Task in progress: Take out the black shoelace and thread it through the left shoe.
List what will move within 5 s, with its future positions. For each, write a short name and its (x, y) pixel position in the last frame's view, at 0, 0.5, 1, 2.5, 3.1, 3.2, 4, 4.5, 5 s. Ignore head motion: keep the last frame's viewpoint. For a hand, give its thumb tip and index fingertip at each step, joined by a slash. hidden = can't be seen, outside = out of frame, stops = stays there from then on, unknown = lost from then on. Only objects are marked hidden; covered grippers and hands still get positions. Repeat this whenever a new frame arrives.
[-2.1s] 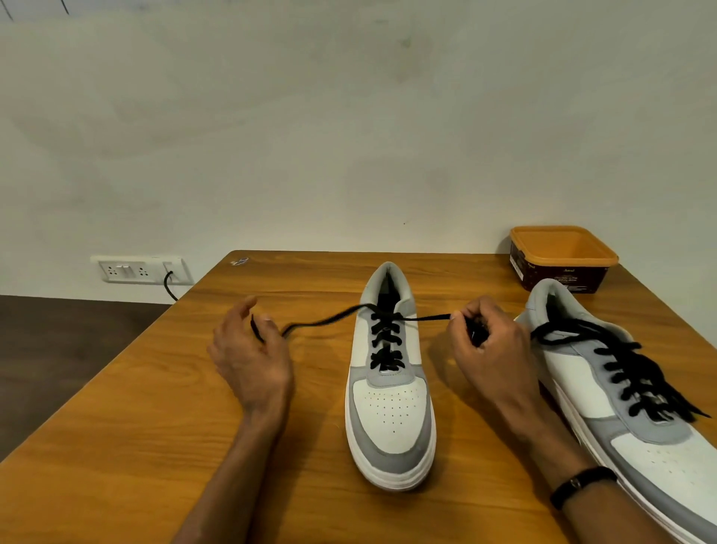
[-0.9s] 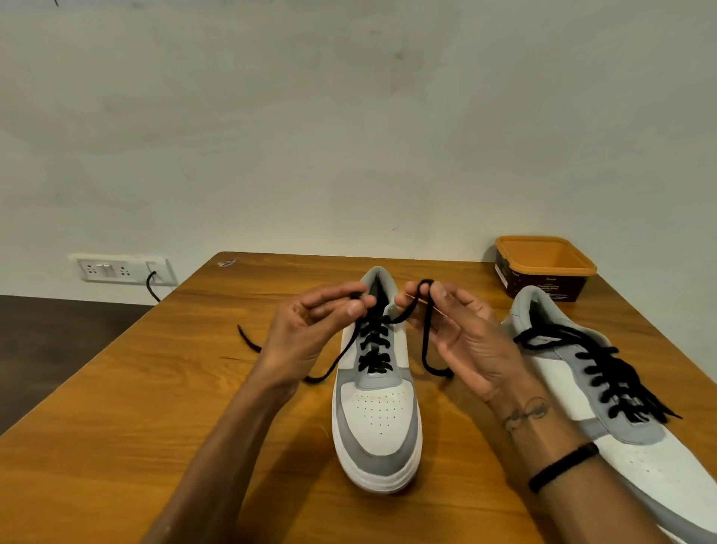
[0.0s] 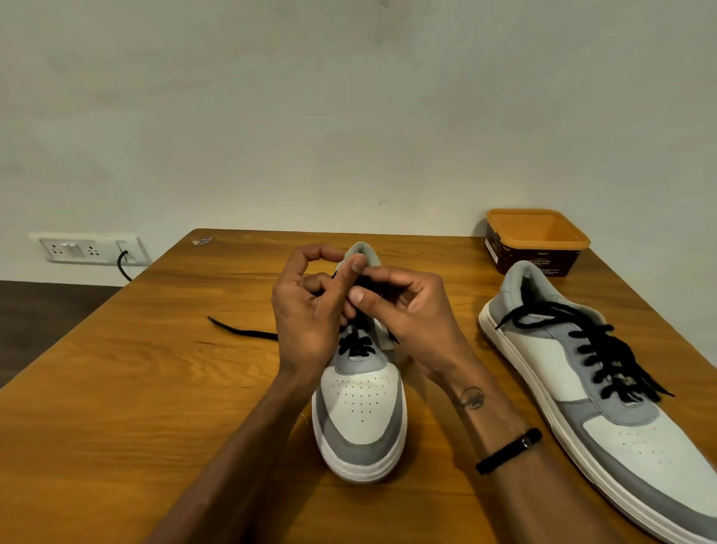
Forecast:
black shoelace: (358, 320) (368, 290) (363, 292) (358, 298) (353, 299) (355, 298) (355, 297) (358, 302) (356, 295)
left hand: (354, 263)/(341, 256) (367, 273)/(372, 260) (357, 283)/(356, 273) (344, 272)/(358, 272) (304, 268)/(309, 258) (307, 271)/(312, 262) (306, 277)/(312, 267) (304, 276)/(318, 280) (304, 278)/(316, 283)
right hand: (359, 293)/(351, 279) (398, 266)/(394, 250) (379, 284)/(373, 263) (365, 294)/(368, 279) (451, 338)/(459, 330) (443, 334)/(450, 328) (446, 290)/(444, 277) (406, 324)/(399, 319) (455, 285)/(442, 285)

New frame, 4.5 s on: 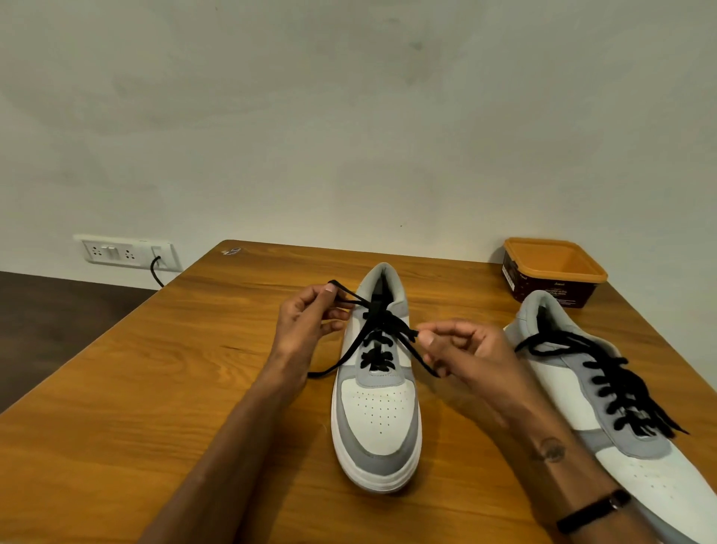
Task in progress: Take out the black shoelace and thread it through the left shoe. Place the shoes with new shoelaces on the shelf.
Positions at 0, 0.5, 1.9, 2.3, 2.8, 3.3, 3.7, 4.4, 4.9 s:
white and grey sneaker: (376, 379) (376, 379) (376, 379) (376, 379) (376, 379) (376, 379) (398, 393) (474, 426) (456, 424)
white and grey sneaker: (618, 415) (618, 415) (618, 415) (618, 415) (618, 415) (618, 415) (618, 415) (623, 446) (540, 419)
black shoelace: (380, 319) (379, 313) (379, 318) (378, 318) (378, 332) (380, 329) (379, 352) (466, 381) (434, 370)
left hand: (330, 291)/(343, 296) (330, 293)/(341, 298) (327, 296)/(332, 297) (318, 284)/(333, 285) (336, 274)/(338, 284) (332, 307)/(351, 310) (335, 386)/(323, 347) (440, 430)/(415, 364) (362, 362)/(375, 312)
right hand: (425, 343)/(419, 338) (474, 309)/(462, 308) (456, 309)/(446, 314) (437, 320)/(428, 328) (402, 355)/(417, 372) (429, 324)/(466, 306) (373, 437)/(382, 336) (551, 371)/(576, 379) (407, 420)/(454, 314)

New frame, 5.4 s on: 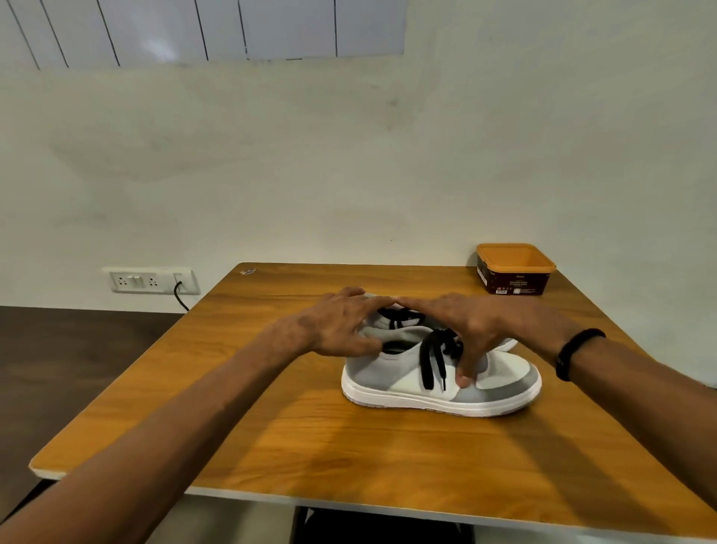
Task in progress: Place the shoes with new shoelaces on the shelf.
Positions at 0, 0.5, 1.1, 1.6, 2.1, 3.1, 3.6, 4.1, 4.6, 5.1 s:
white and grey sneaker: (439, 374) (366, 379) (367, 367) (376, 333) (375, 315) (418, 307) (646, 287) (694, 350) (619, 386) (621, 377)
white and grey sneaker: (420, 323) (438, 373) (432, 369) (432, 340) (433, 338) (471, 332) (701, 331) outside (657, 412) (650, 398)
black shoelace: (438, 353) (374, 330) (367, 332) (376, 309) (375, 307) (415, 298) (640, 275) (692, 341) (617, 380) (618, 371)
left hand: (382, 342)/(391, 305) (390, 372)/(384, 351) (391, 390)/(392, 374) (386, 369)/(381, 355) (377, 385)/(387, 349) (462, 364)/(471, 361) outside outside (647, 433)/(645, 432) (650, 426)/(637, 414)
right hand: (461, 380)/(400, 298) (449, 311)/(440, 293) (445, 396)/(430, 364) (433, 390)/(428, 376) (437, 414)/(415, 379) (514, 391)/(490, 382) outside outside (716, 466)/(689, 451) (678, 439)/(667, 435)

